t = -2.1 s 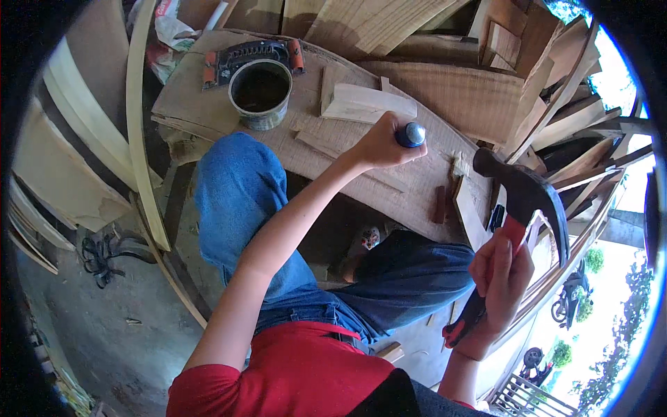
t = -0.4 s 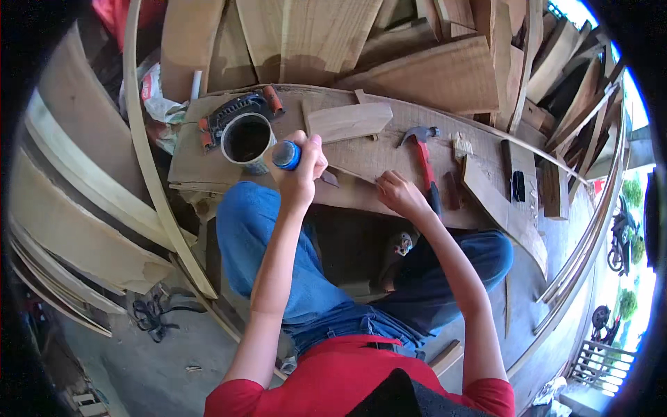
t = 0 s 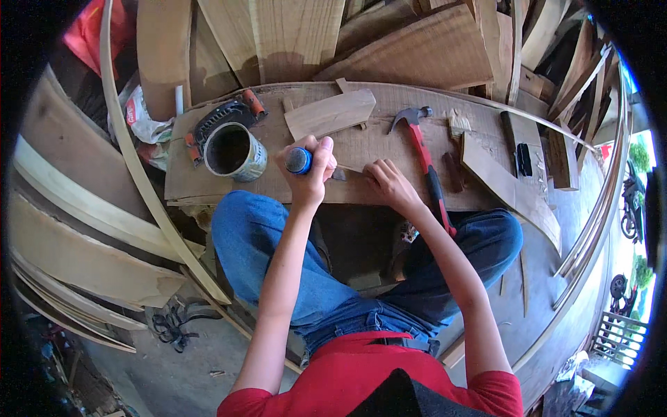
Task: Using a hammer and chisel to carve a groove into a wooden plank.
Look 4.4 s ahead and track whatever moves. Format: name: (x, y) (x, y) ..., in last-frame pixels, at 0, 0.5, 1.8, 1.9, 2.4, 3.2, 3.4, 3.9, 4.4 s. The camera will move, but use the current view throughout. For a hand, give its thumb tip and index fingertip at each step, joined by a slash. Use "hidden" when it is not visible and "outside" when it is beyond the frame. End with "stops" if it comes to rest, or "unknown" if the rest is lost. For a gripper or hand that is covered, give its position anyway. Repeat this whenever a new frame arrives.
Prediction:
red and black claw hammer: (425, 162) (425, 162) (425, 162) (425, 162) (425, 162) (448, 153) (474, 176) (472, 168) (416, 154)
blue-handled chisel: (311, 165) (323, 162) (328, 158) (329, 158) (333, 156) (345, 150) (355, 153) (352, 129) (296, 140)
thin tapered wooden plank: (348, 166) (356, 165) (355, 169) (354, 169) (356, 167) (327, 166) stops
right hand: (370, 179)/(373, 173) (369, 180)/(372, 175) (365, 182)/(367, 176) (365, 183)/(368, 176) (363, 183)/(369, 177) (444, 145)/(440, 152) (463, 191)/(459, 179) (467, 175)/(458, 178) (410, 155)/(419, 153)

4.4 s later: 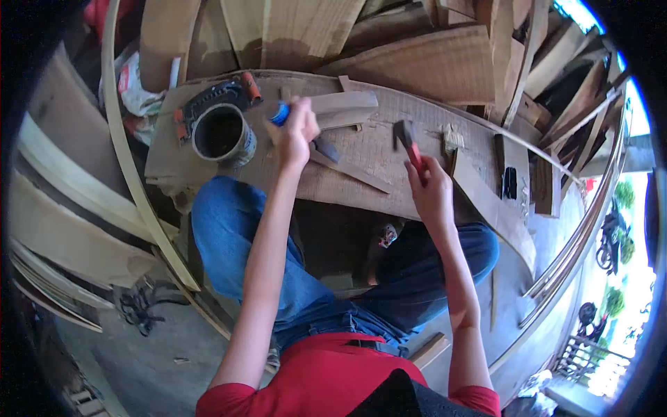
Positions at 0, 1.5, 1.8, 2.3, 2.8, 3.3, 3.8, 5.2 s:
red and black claw hammer: (417, 165) (419, 174) (419, 174) (419, 174) (419, 174) (419, 174) (419, 174) (466, 135)
blue-handled chisel: (300, 129) (315, 128) (318, 127) (317, 127) (319, 125) (322, 123) (339, 119) (379, 115)
left hand: (307, 100)/(298, 121) (299, 87)/(290, 114) stops
right hand: (411, 165)/(420, 164) (368, 187)/(369, 170) (367, 187)/(369, 170) (367, 187)/(369, 168) (367, 186)/(369, 168) (368, 186)/(368, 169) (370, 187)/(370, 169) (450, 127)/(451, 132)

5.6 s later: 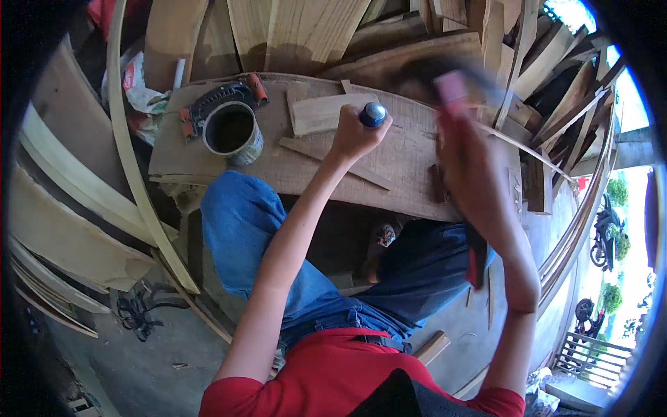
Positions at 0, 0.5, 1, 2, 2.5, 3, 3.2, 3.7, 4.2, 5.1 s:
red and black claw hammer: (459, 125) (445, 145) (453, 138) (536, 125) (518, 128) (411, 146) (404, 161) (408, 173) stops
blue-handled chisel: (370, 120) (377, 121) (353, 115) (377, 126) (352, 123) (305, 133) (286, 136) (290, 156) (317, 159) (317, 156)
thin tapered wooden plank: (328, 160) (328, 160) (328, 160) (328, 160) (328, 160) (328, 160) (328, 160) (331, 171) (341, 176) (344, 177)
left hand: (388, 115)/(374, 128) (396, 119)/(384, 129) (376, 112)/(367, 125) (385, 123)/(372, 132) (374, 116)/(367, 126) (314, 105)/(301, 125) (292, 104)/(279, 131) (293, 125)/(279, 154) (327, 134)/(314, 158) (310, 125)/(302, 151)
right hand: (442, 129)/(448, 126) (432, 145)/(437, 137) (440, 132)/(442, 139) (507, 115)/(494, 130) (499, 118)/(490, 129) (403, 139)/(411, 146) (389, 155)/(402, 151) (361, 191)/(363, 184) stops

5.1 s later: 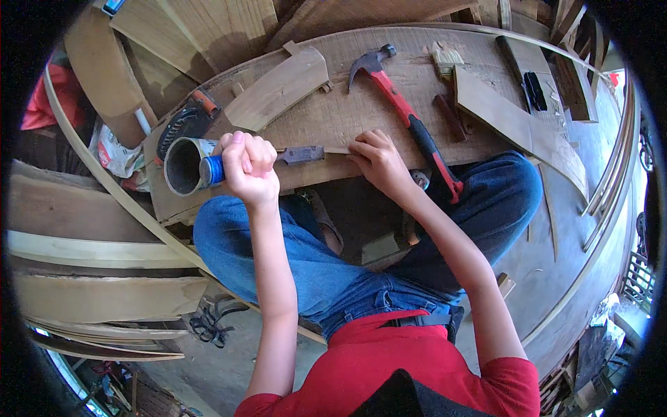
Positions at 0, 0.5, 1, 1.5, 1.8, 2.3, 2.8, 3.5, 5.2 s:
blue-handled chisel: (257, 163) (257, 162) (274, 163) (262, 163) (262, 165) (265, 162) (268, 155) (268, 150) (306, 137)
thin tapered wooden plank: (327, 150) (327, 149) (328, 148) (328, 146) (327, 147) (328, 146) (327, 146) (327, 143) (299, 144)
left hand: (232, 135)/(239, 167) (234, 134)/(241, 164) (272, 133)/(271, 166) (258, 133)/(257, 165) (245, 138)/(251, 169) (247, 133)/(253, 166) (287, 121)/(292, 148) (290, 122)/(307, 147) (322, 122)/(327, 149)

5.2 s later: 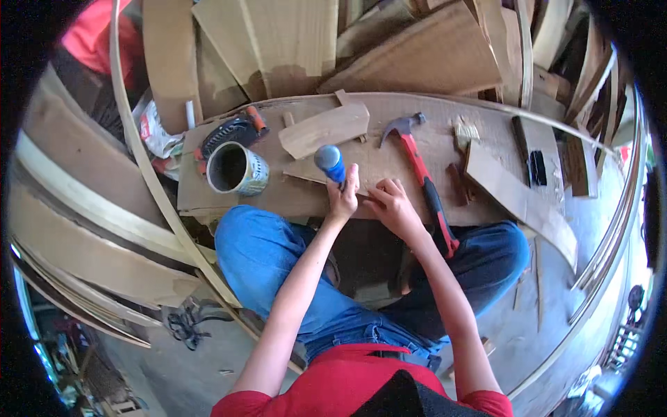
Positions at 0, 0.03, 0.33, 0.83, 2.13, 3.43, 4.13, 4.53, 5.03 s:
red and black claw hammer: (421, 174) (421, 174) (418, 162) (440, 165) (433, 161) (423, 182) (461, 178) (426, 193) (430, 178)
blue-handled chisel: (337, 175) (336, 173) (336, 162) (355, 154) (373, 161) stops
left hand: (353, 166)/(351, 190) (352, 165)/(351, 189) (352, 162)/(349, 187) (362, 162)/(360, 183) (372, 170)/(367, 180) stops
right hand: (372, 202)/(373, 194) (373, 202)/(372, 193) (410, 164)/(426, 148) (431, 145)/(434, 153) (421, 177)/(422, 192) (409, 199)/(420, 199) (440, 201)/(442, 205) (402, 221)/(420, 200) (420, 195)/(424, 201)

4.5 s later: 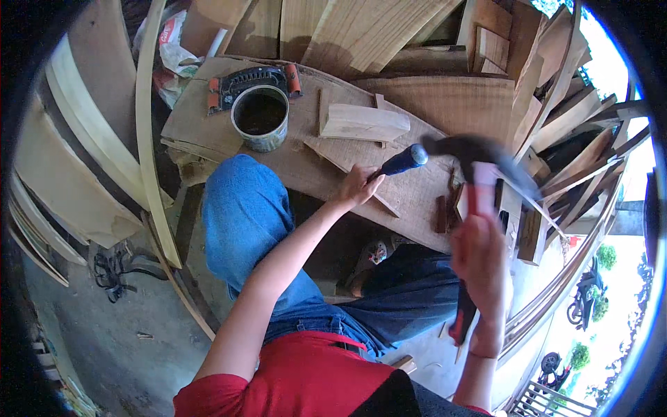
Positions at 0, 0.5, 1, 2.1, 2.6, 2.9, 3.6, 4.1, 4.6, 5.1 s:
red and black claw hammer: (480, 214) (476, 204) (536, 213) (471, 211) (501, 211) (493, 222) (506, 210) (420, 188) (431, 196) (431, 196)
blue-handled chisel: (388, 169) (385, 171) (385, 168) (388, 170) (387, 170) (392, 169) (390, 171) (372, 170) (375, 171) (401, 186)
thin tapered wooden plank: (344, 165) (344, 165) (344, 165) (344, 165) (344, 165) (344, 165) (344, 165) (344, 165) (344, 165) (343, 194)
left hand: (384, 176)/(374, 182) (381, 176)/(370, 181) (381, 177)/(370, 182) (385, 177)/(371, 183) (384, 177)/(372, 181) (389, 176)/(377, 180) (381, 176)/(371, 182) (379, 174)/(366, 187) (376, 174)/(365, 182) (337, 191)/(342, 170)
right hand: (471, 227)/(473, 217) (473, 213)/(466, 219) (549, 219)/(514, 220) (467, 216)/(461, 223) (498, 220)/(492, 222) (489, 233)/(490, 233) (504, 201)/(487, 212) (413, 173)/(424, 175) (432, 179)/(465, 163) (407, 172)/(411, 168)

